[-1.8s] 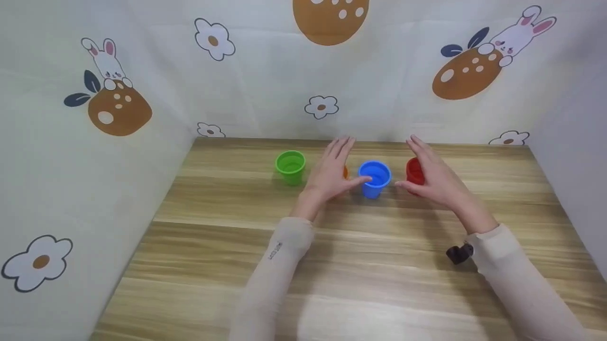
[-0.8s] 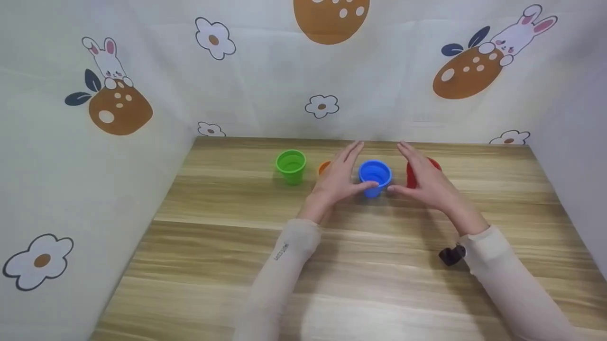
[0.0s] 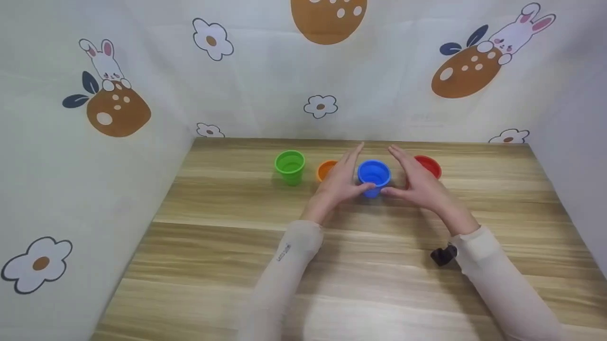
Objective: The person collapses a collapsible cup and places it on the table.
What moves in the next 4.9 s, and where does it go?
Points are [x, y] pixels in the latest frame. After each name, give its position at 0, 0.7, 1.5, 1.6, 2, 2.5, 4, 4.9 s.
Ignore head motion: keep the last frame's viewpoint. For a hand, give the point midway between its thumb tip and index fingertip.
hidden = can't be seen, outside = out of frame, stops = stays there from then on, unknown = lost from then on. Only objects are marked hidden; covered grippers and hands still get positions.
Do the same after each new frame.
left hand: [366, 167] [365, 169] [368, 175] [368, 175] [369, 175] [371, 173] [373, 175] [370, 179]

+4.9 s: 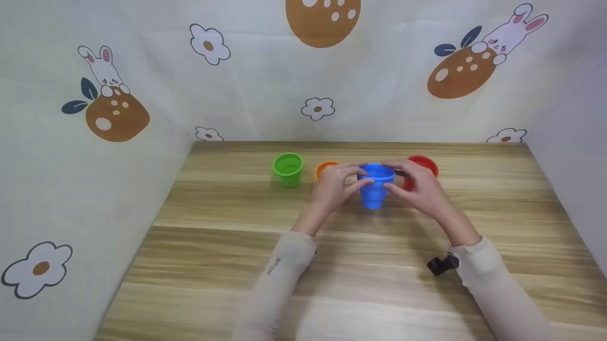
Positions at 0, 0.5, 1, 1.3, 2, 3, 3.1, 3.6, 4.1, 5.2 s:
blue collapsible cup: [376, 186] [376, 190] [373, 195] [372, 198] [371, 203] [371, 208] [371, 208] [371, 208] [370, 204] [367, 196]
left hand: [367, 181] [365, 182] [363, 181] [362, 184] [366, 194] [364, 198] [364, 198] [363, 197] [363, 194] [357, 185]
right hand: [379, 178] [376, 184] [373, 188] [375, 193] [374, 198] [373, 201] [372, 200] [372, 199] [373, 196] [375, 189]

